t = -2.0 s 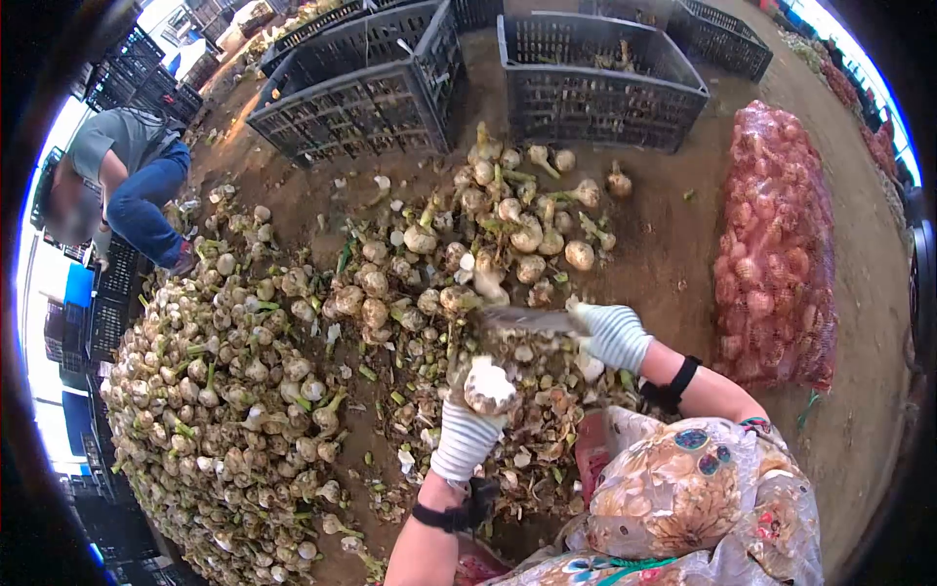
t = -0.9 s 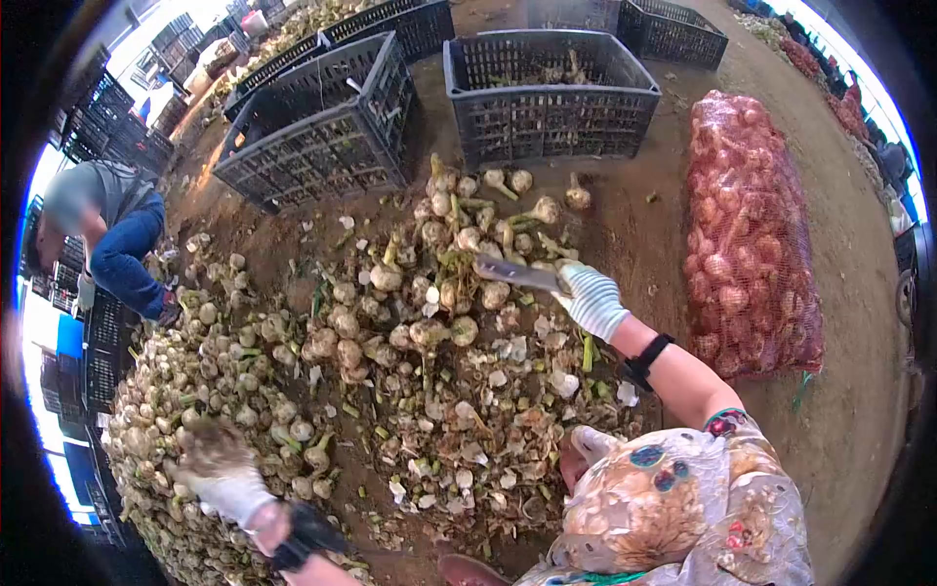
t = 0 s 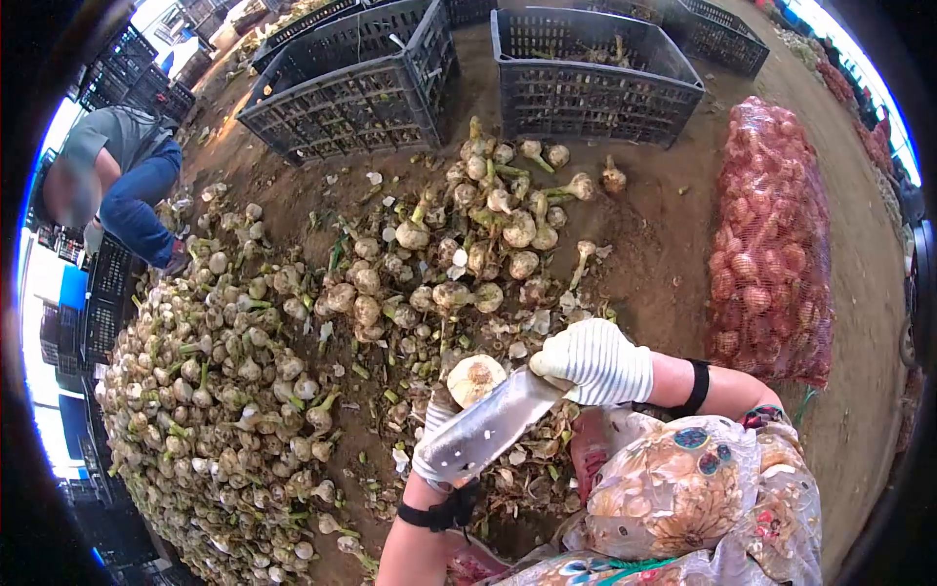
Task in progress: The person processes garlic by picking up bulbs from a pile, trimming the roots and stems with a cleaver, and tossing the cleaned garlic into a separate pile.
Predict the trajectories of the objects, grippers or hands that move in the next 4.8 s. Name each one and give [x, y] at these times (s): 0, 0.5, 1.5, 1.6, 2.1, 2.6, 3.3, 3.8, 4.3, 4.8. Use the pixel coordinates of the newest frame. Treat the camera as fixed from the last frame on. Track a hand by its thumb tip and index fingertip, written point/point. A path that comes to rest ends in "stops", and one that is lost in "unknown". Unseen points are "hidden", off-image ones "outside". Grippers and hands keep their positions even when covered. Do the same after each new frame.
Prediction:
steel cleaver: [488, 425] [512, 330] [593, 241] [580, 227] [604, 266] [610, 269] [640, 222] [647, 232] [622, 220] [649, 244]
garlic bulb: [476, 381] [496, 408] [162, 406] hidden hidden hidden hidden hidden hidden hidden
bunch of small garlic bulbs: hidden hidden hidden hidden hidden hidden [627, 273] [631, 277] [593, 284] [620, 315]
left hand: [442, 378]/[486, 362] [503, 398]/[510, 373] [169, 405]/[179, 382] [214, 404]/[231, 378] [457, 234]/[452, 219] [505, 228]/[486, 198] [571, 219]/[571, 195] [554, 251]/[559, 226] [592, 308]/[605, 270] [603, 351]/[589, 316]
right hand: [553, 385]/[553, 375] [564, 343]/[563, 333] [609, 273]/[620, 267] [597, 253]/[608, 245] [606, 285]/[611, 271] [611, 286]/[612, 275] [644, 280]/[620, 269] [647, 288]/[625, 279] [619, 265]/[591, 269] [640, 300]/[623, 290]

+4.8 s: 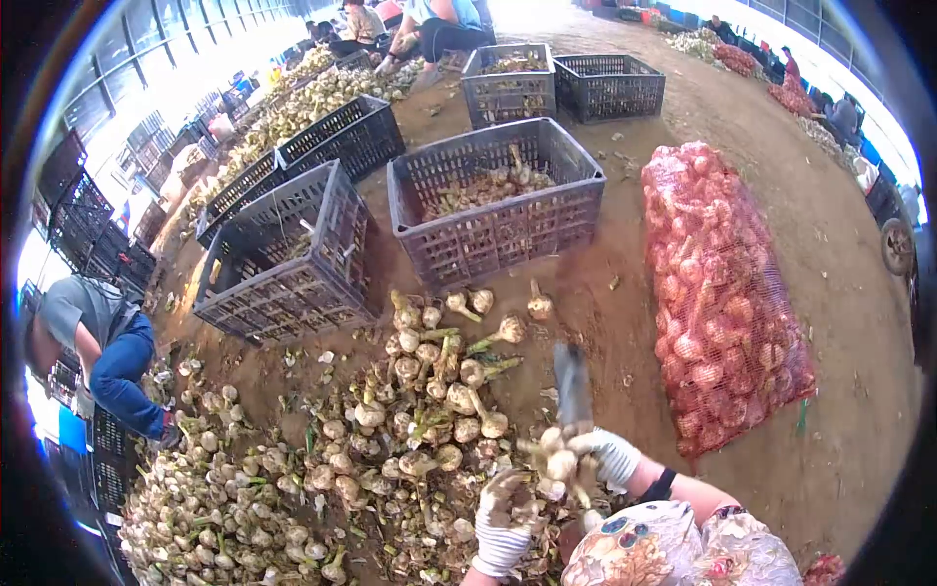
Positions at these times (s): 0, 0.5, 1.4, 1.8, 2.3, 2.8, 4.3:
steel cleaver: [572, 387] [455, 182] [439, 234] [462, 320] [484, 401] [520, 408] [453, 551]
bunch of small garlic bulbs: [558, 460] [483, 179] hidden hidden hidden hidden hidden
left hand: [541, 503]/[521, 479] [466, 530]/[454, 518] [428, 451]/[397, 431] [495, 500]/[476, 475] [416, 485]/[387, 458] [357, 512]/[353, 500] [462, 564]/[450, 540]
right hand: [572, 443]/[557, 435] [458, 241]/[457, 234] [457, 266]/[461, 253] [475, 427]/[462, 415] [513, 427]/[507, 409] [550, 443]/[545, 423] [463, 563]/[445, 544]

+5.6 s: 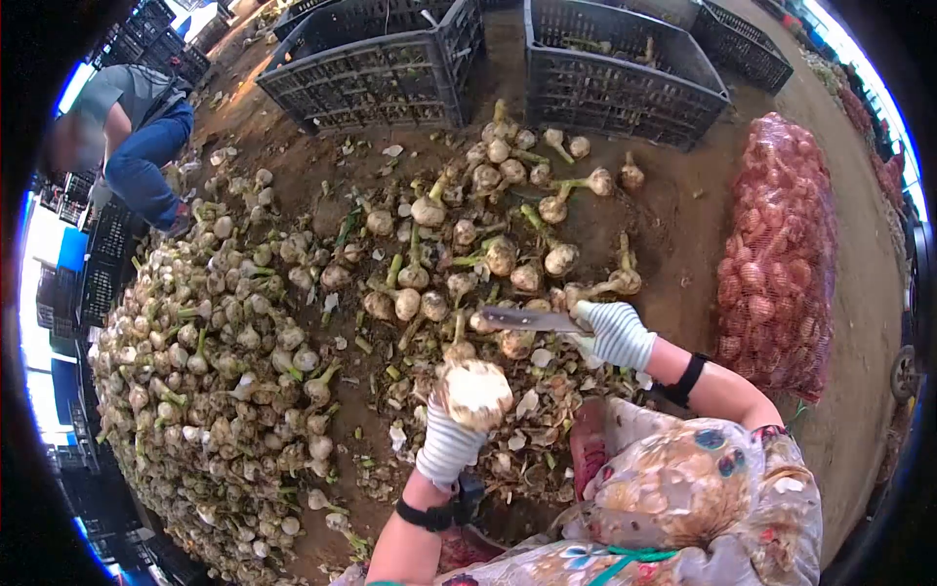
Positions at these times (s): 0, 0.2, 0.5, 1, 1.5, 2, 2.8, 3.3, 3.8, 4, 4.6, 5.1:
steel cleaver: [527, 319] [508, 387] [470, 407] [531, 309] [583, 317] [614, 323] [602, 326] [652, 348] [651, 344] [664, 348] [645, 358] [626, 367]
garlic bulb: [476, 393] [403, 356] [419, 369] [225, 364] hidden hidden hidden hidden hidden hidden hidden hidden
bunch of small garlic bulbs: hidden hidden hidden hidden hidden hidden [336, 271] [525, 237] outside hidden hidden hidden
garlic bulb: hidden hidden hidden hidden hidden hidden hidden hidden hidden [378, 301] [384, 331] [384, 333]
left hand: [442, 381]/[466, 367] [428, 348]/[440, 348] [420, 378]/[476, 353] [217, 350]/[255, 342] [308, 261]/[307, 263] [343, 263]/[341, 252] [341, 272]/[350, 265] [532, 240]/[530, 247] [487, 10]/[500, 31] [334, 193]/[338, 198] [386, 342]/[373, 315] [417, 350]/[393, 320]
right hand: [569, 332]/[578, 323] [553, 379]/[557, 366] [529, 377]/[532, 372] [563, 334]/[574, 326] [604, 342]/[616, 333] [626, 351]/[636, 343] [619, 356]/[631, 342] [660, 375]/[671, 369] [662, 373]/[675, 368] [667, 375]/[678, 366] [649, 399]/[661, 388] [622, 391]/[634, 376]

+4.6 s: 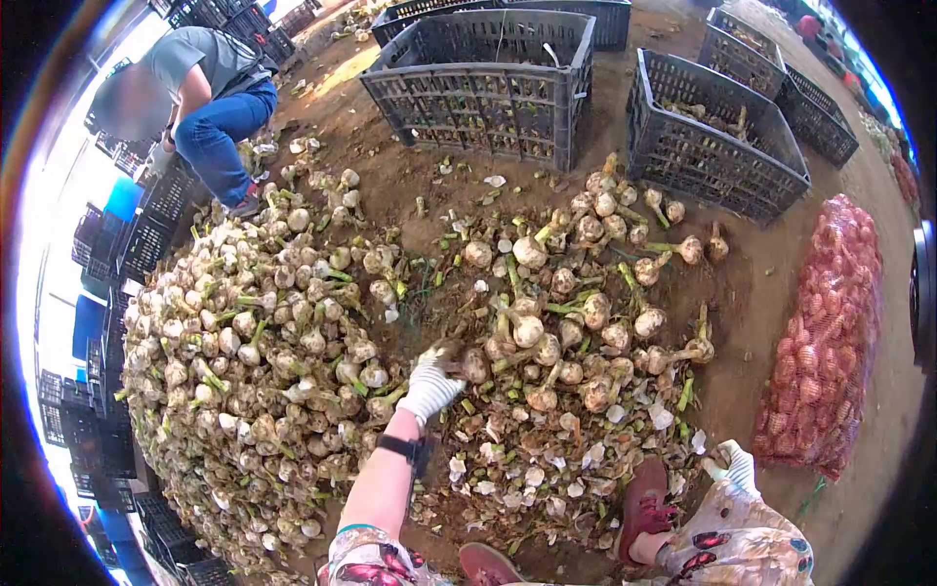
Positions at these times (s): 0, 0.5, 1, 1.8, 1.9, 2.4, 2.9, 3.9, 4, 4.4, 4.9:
steel cleaver: [710, 426] [695, 434] [593, 471] [690, 367] [688, 375] [617, 447] [607, 463] [656, 336] [664, 347] [675, 350] [613, 451]
garlic bulb: [471, 366] [487, 375] [613, 426] [653, 431] [641, 417] [634, 421] [624, 411] hidden hidden hidden hidden
garlic bulb: hidden hidden [661, 364] [661, 364] [661, 364] [661, 364] [661, 364] [661, 364] [661, 364] [655, 374] [598, 403]
left hand: [467, 376]/[455, 345] [509, 393]/[487, 359] [576, 436]/[611, 426] [640, 439]/[646, 416] [633, 430]/[641, 404] [625, 452]/[630, 421] [614, 411]/[644, 410] [599, 425]/[626, 420] [626, 433]/[641, 436] [639, 421]/[647, 418] [596, 440]/[599, 420]
right hand: [704, 463]/[715, 454] [689, 455]/[700, 442] [660, 458]/[666, 453] [712, 403]/[719, 394] [707, 407]/[715, 398] [672, 442]/[679, 439] [664, 449]/[667, 442] [689, 365]/[693, 349] [689, 366]/[691, 350] [671, 401]/[674, 386] [675, 443]/[680, 436]

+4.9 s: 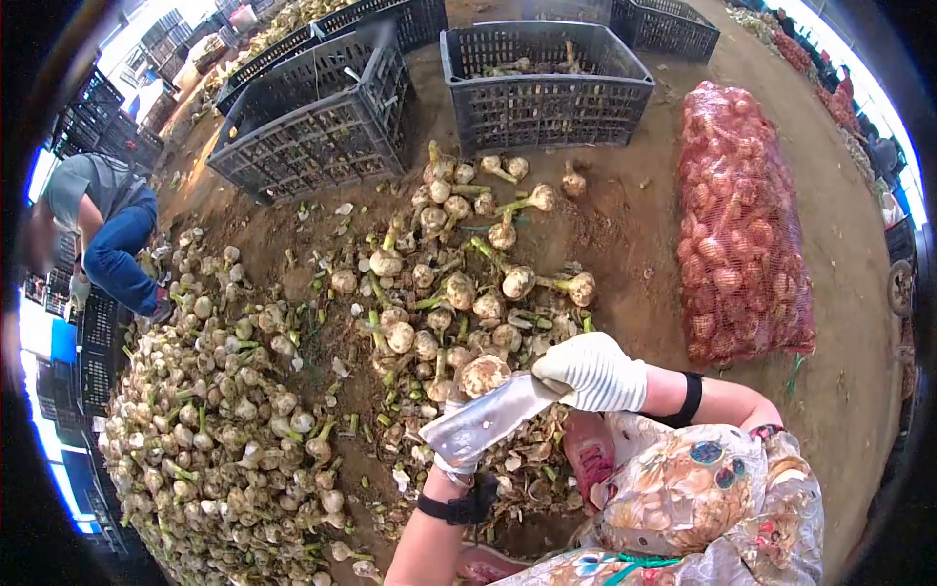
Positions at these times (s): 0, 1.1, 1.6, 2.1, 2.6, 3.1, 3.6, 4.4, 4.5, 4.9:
steel cleaver: [485, 419] [488, 370] [525, 346] [472, 407] [569, 270] [561, 286] [491, 417] [500, 441] [505, 439] [507, 380]
garlic bulb: [485, 377] [452, 360] [409, 350] [437, 374] [239, 345] hidden hidden hidden hidden hidden
garlic bulb: [581, 287] [581, 287] [581, 287] [581, 287] [581, 287] [586, 289] [480, 371] [488, 389] [493, 388] [504, 417]
left hand: [494, 412]/[493, 392] [475, 380]/[464, 358] [418, 343]/[435, 343] [464, 375]/[472, 358] [232, 359]/[266, 328] [501, 375]/[488, 346] [475, 381]/[502, 367] [485, 416]/[502, 388] [491, 417]/[505, 390] [512, 408]/[512, 381]
right hand: [553, 392]/[554, 383] [548, 369]/[552, 356] [561, 364]/[563, 353] [529, 375]/[529, 367] [593, 297]/[602, 288] [574, 303]/[575, 284] [556, 383]/[554, 376] [555, 393]/[554, 388] [555, 394]/[556, 386] [558, 371]/[563, 365]

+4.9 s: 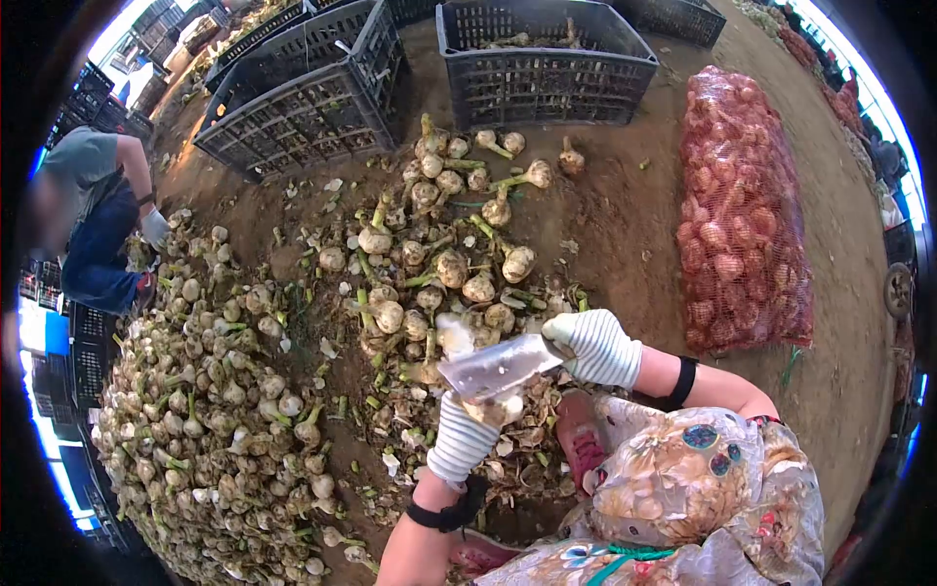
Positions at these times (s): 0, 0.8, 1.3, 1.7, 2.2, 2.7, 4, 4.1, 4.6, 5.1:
steel cleaver: [498, 366] [470, 402] [540, 253] [472, 262] [497, 321] [482, 409] [523, 263] [494, 257] [463, 296] [480, 360]
garlic bulb: [495, 404] [416, 366] [194, 353] hidden hidden hidden hidden hidden hidden hidden
garlic bulb: [517, 264] [517, 264] [517, 264] [510, 273] [469, 353] [466, 369] [191, 369] [102, 370] hidden hidden
garlic bulb: [479, 287] [479, 287] [479, 287] [479, 287] [479, 287] [479, 287] [479, 287] [479, 287] [489, 292] [445, 348]
left hand: [503, 395]/[503, 367] [448, 372]/[468, 358] [194, 364]/[225, 347] [376, 378]/[382, 362] [452, 360]/[480, 335] [459, 387]/[489, 373] [182, 388]/[208, 360] [138, 418]/[163, 371] [423, 398]/[410, 378] [484, 392]/[468, 337]
right hand: [552, 358]/[557, 351] [528, 374]/[529, 365] [571, 286]/[579, 272] [512, 275]/[515, 257] [537, 340]/[536, 323] [537, 373]/[538, 365] [552, 288]/[564, 281] [533, 282]/[543, 271] [482, 302]/[486, 286] [524, 345]/[530, 333]

